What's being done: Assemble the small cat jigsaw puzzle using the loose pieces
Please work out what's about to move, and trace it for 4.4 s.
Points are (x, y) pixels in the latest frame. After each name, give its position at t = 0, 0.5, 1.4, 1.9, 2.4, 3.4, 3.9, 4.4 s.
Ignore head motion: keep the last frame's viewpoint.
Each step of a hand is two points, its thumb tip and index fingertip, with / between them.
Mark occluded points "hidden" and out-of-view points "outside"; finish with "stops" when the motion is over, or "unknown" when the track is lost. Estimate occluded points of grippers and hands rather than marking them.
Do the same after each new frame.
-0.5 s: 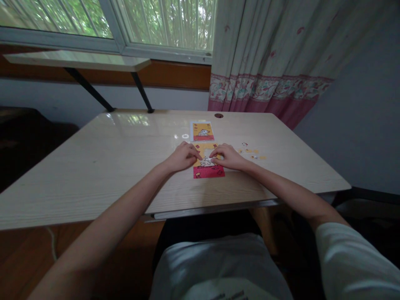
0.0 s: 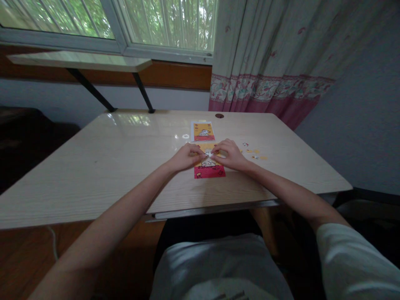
white puzzle piece with black lines: (209, 154) (207, 154) (208, 156) (209, 157) (210, 155) (210, 152) (235, 142) (236, 143)
left hand: (205, 157)/(205, 161) (200, 155)/(203, 159) (196, 154)/(198, 149) (196, 156)/(197, 149) (199, 156)/(200, 153) (207, 154)/(205, 155) (194, 148)/(194, 150) (193, 148)/(194, 150)
right hand: (211, 157)/(212, 154) (210, 157)/(209, 154) (209, 159)/(210, 155) (211, 159)/(213, 156) (211, 159)/(212, 155) (211, 156)/(210, 153) (237, 143)/(236, 142) (247, 142)/(246, 143)

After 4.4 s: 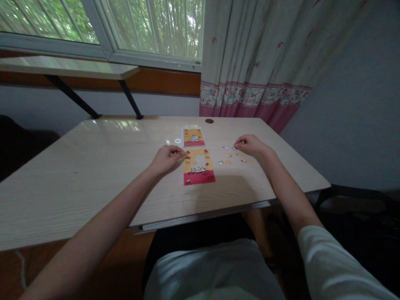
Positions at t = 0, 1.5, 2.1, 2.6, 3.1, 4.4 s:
yellow, white and black puzzle piece: (244, 161) (238, 158) (206, 157) (202, 157) (199, 164) (197, 166)
left hand: (183, 154)/(184, 156) (185, 154)/(186, 157) (201, 161)/(202, 163) (196, 158)/(198, 160) (186, 161)/(190, 162) (184, 166)/(195, 167)
right hand: (237, 146)/(236, 147) (237, 162)/(239, 159) (207, 157)/(210, 154) (205, 158)/(205, 156) (200, 164)/(202, 165) (204, 166)/(203, 167)

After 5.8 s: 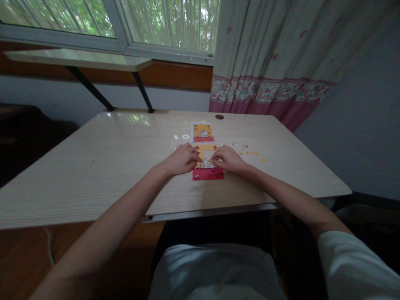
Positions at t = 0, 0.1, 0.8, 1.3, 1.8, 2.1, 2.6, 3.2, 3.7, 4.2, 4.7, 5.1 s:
white puzzle piece with black lines: (236, 144) (236, 144) (236, 144) (236, 144) (236, 144) (236, 144) (236, 144) (236, 144) (236, 144) (236, 144) (229, 146) (205, 160)
yellow, white and black puzzle piece: (207, 162) (207, 162) (209, 158) (212, 156) (220, 154) (236, 165) (236, 168) stops
left hand: (193, 162)/(202, 163) (193, 162)/(202, 163) (203, 158)/(204, 160) (198, 156)/(200, 158) (196, 156)/(198, 157) (194, 155)/(197, 156) (192, 153)/(194, 154) (189, 151)/(190, 153) (190, 152)/(191, 153) (191, 152)/(192, 154) (192, 152)/(192, 151) (195, 160)/(194, 148)
right hand: (212, 161)/(211, 162) (212, 161)/(211, 162) (213, 157)/(213, 157) (216, 156)/(216, 156) (225, 154)/(225, 155) (243, 166)/(242, 167) (251, 146)/(250, 148) (245, 142)/(242, 144) (248, 148)/(246, 146) (243, 145)/(240, 144) (231, 146)/(231, 146) (206, 162)/(204, 161)

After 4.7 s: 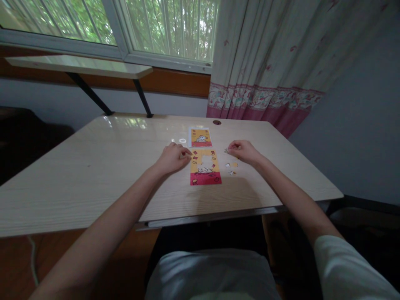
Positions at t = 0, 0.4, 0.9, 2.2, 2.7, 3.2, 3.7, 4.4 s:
white puzzle piece with black lines: (226, 151) (202, 164) (202, 164) (203, 163) (202, 160) (203, 162) (200, 165) (199, 164)
left hand: (189, 157)/(190, 155) (192, 165)/(191, 152) stops
right hand: (228, 151)/(228, 151) (203, 167)/(201, 166) (202, 165)/(200, 166) (201, 162)/(203, 160) (201, 157)/(197, 159) (203, 161)/(201, 160) (199, 163)/(195, 164) (198, 163)/(195, 164)

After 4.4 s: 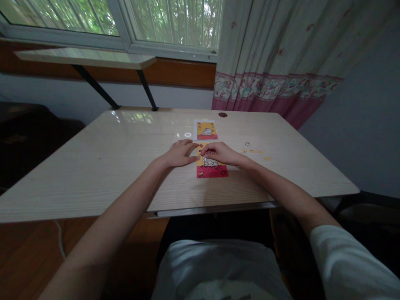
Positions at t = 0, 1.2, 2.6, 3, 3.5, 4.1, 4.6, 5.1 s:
white puzzle piece with black lines: (206, 157) (216, 157) (217, 158) (222, 150) (254, 139) (255, 141) hidden hidden
right hand: (204, 156)/(201, 157) (216, 157)/(215, 154) (217, 155)/(213, 157) (222, 150)/(219, 147) (256, 139)/(254, 135) (259, 142)/(254, 141) (246, 152)/(242, 150) (246, 154)/(244, 151)

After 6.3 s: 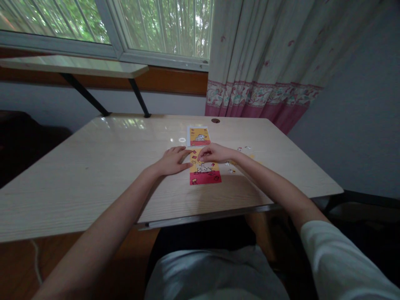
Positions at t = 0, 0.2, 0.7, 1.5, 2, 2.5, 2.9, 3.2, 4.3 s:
right hand: (199, 162)/(198, 163) (198, 164)/(197, 165) (198, 164)/(196, 166) (243, 149)/(242, 150) (245, 158)/(244, 158) (245, 163)/(245, 164) (235, 175)/(237, 174) (239, 168)/(240, 168) (249, 149)/(248, 149)

